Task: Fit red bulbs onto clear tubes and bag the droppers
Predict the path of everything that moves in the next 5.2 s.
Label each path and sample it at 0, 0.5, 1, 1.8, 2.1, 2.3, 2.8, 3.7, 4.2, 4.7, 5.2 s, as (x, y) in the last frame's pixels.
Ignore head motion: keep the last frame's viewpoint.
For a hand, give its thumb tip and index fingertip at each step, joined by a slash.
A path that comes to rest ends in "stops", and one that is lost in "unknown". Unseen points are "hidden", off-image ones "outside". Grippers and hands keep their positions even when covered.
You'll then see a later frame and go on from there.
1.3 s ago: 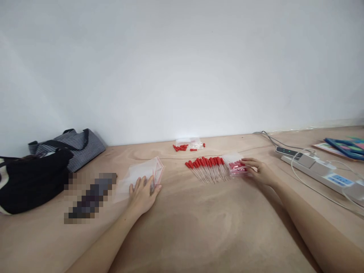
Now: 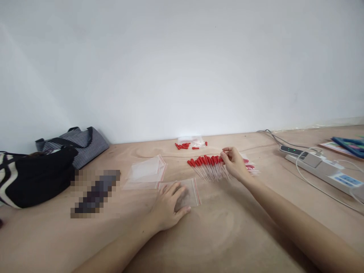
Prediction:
clear zip bag with red seal: (179, 193) (181, 193) (184, 194) (189, 196) stops
clear dropper with red bulb: (221, 163) (210, 179) (193, 192) (190, 198) stops
clear dropper with red bulb: hidden hidden hidden hidden hidden hidden (211, 162) (219, 179) (195, 192) (190, 194) (191, 193)
right hand: (221, 153)/(221, 152) (219, 169)/(219, 169) (203, 187)/(204, 186) (202, 194)/(205, 188) (209, 184)/(207, 176) (215, 169)/(212, 170) (204, 155)/(205, 157) (229, 166)/(228, 172) (205, 185)/(207, 182) (204, 184)/(204, 189) (213, 157)/(213, 158)

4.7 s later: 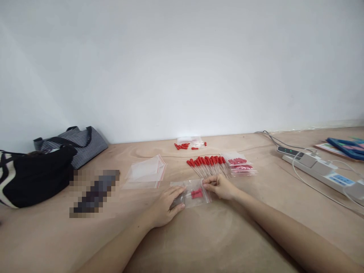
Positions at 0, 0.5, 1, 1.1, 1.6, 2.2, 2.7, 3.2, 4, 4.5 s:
clear dropper with red bulb: hidden (220, 164) (224, 164) (218, 176) (203, 193) (192, 201) (192, 201) (192, 201) (192, 201) hidden
clear dropper with red bulb: hidden hidden hidden hidden hidden hidden (217, 165) (216, 170) (201, 184) (190, 190)
right hand: (203, 184)/(204, 188) (212, 157)/(212, 158) (225, 154)/(226, 156) (226, 160)/(227, 164) (213, 184)/(216, 185) (203, 199)/(205, 201) (211, 159)/(210, 160) (218, 157)/(219, 158) (212, 175)/(214, 178) (197, 184)/(199, 187)

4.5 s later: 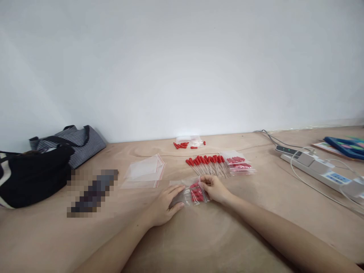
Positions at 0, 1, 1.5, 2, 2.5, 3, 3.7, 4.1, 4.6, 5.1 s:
clear zip bag with red seal: (189, 193) (190, 193) (189, 193) (189, 192) (189, 192) (186, 192) (183, 190) (185, 191) (183, 181) (185, 176)
clear dropper with red bulb: hidden (219, 162) (215, 175) (197, 184) (188, 186) hidden hidden hidden hidden hidden
left hand: (182, 204)/(187, 188) (182, 204)/(187, 192) (182, 204)/(187, 190) (182, 204)/(187, 187) (182, 204)/(187, 187) (182, 204)/(186, 187) (179, 200)/(184, 184) (175, 194)/(186, 188) (185, 203)/(190, 196) (174, 192)/(180, 188)
right hand: (196, 184)/(197, 186) (215, 156)/(217, 156) (222, 160)/(222, 160) (205, 177)/(208, 178) (195, 181)/(195, 186) (201, 202)/(194, 188) (197, 193)/(193, 191) (206, 185)/(202, 182) (201, 193)/(196, 186) (201, 189)/(196, 186)

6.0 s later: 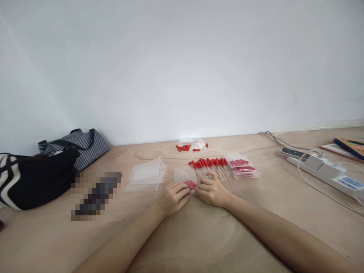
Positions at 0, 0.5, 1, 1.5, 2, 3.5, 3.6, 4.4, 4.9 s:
clear zip bag with red seal: (186, 180) (185, 180) (186, 180) (185, 180) (183, 183) (236, 157) stops
left hand: (188, 193)/(192, 193) (188, 192)/(191, 193) (187, 192)/(190, 193) (189, 193)/(192, 194) (177, 194)/(182, 196) (175, 190)/(177, 187) (175, 190)/(177, 187) (161, 182)/(159, 175) (162, 182)/(160, 176)
right hand: (197, 190)/(198, 193) (198, 189)/(198, 192) (196, 189)/(197, 192) (196, 191)/(196, 195) (200, 188)/(197, 192) (240, 154)/(239, 156) (244, 156)/(243, 158) (222, 167)/(227, 169) (216, 169)/(219, 168)

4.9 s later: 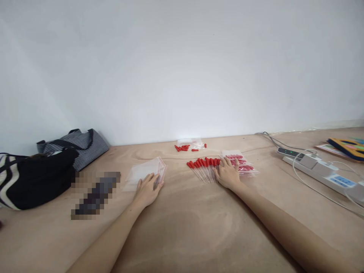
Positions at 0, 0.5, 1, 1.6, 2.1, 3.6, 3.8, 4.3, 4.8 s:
clear zip bag with red seal: (146, 174) (158, 176) (167, 179) (184, 200) (185, 199) (185, 202) (185, 201) (186, 199) (186, 199)
stack of empty clear zip bags: (143, 174) (148, 178) (150, 179) (154, 179) stops
clear dropper with red bulb: hidden (220, 169) (219, 167) (217, 181) (214, 181) (186, 205) (184, 205) (186, 202) (186, 202)
left hand: (161, 182)/(159, 175) (177, 194)/(178, 183) (169, 188)/(169, 178) (177, 213)/(184, 199) (188, 213)/(190, 191) (191, 213)/(197, 199) (190, 213)/(195, 197) (183, 212)/(189, 199) (183, 212)/(189, 199)
right hand: (214, 168)/(217, 168) (218, 169)/(218, 166) (219, 166)/(219, 163) (217, 176)/(222, 165) (217, 175)/(218, 172) (195, 204)/(198, 202) (196, 199)/(198, 200) (216, 180)/(220, 181) (216, 170)/(216, 169)

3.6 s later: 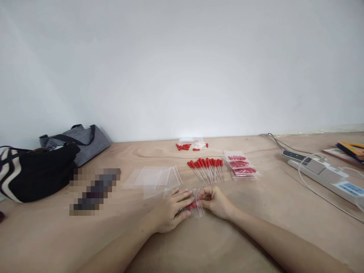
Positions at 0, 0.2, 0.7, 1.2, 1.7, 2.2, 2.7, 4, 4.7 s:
clear zip bag with red seal: (184, 203) (184, 202) (185, 200) (186, 200) (186, 201) (187, 199) (188, 198) (191, 198) (191, 200)
clear dropper with red bulb: hidden hidden hidden (220, 169) (217, 168) (218, 183) (200, 192) (189, 201) (189, 201)
clear dropper with red bulb: hidden hidden hidden hidden hidden hidden hidden (220, 168) (216, 181)
left hand: (190, 214)/(197, 200) (189, 214)/(195, 198) (182, 213)/(188, 200) (182, 212)/(189, 199) (183, 213)/(189, 199) (183, 212)/(188, 193) (184, 212)/(190, 192) (182, 212)/(190, 199) (183, 213)/(190, 194)
right hand: (195, 205)/(197, 203) (196, 200)/(197, 201) (217, 181)/(221, 183) (218, 170)/(217, 169) (216, 165)/(216, 162) (223, 172)/(225, 170) (205, 188)/(210, 186) (221, 169)/(218, 168) (219, 174)/(221, 171)

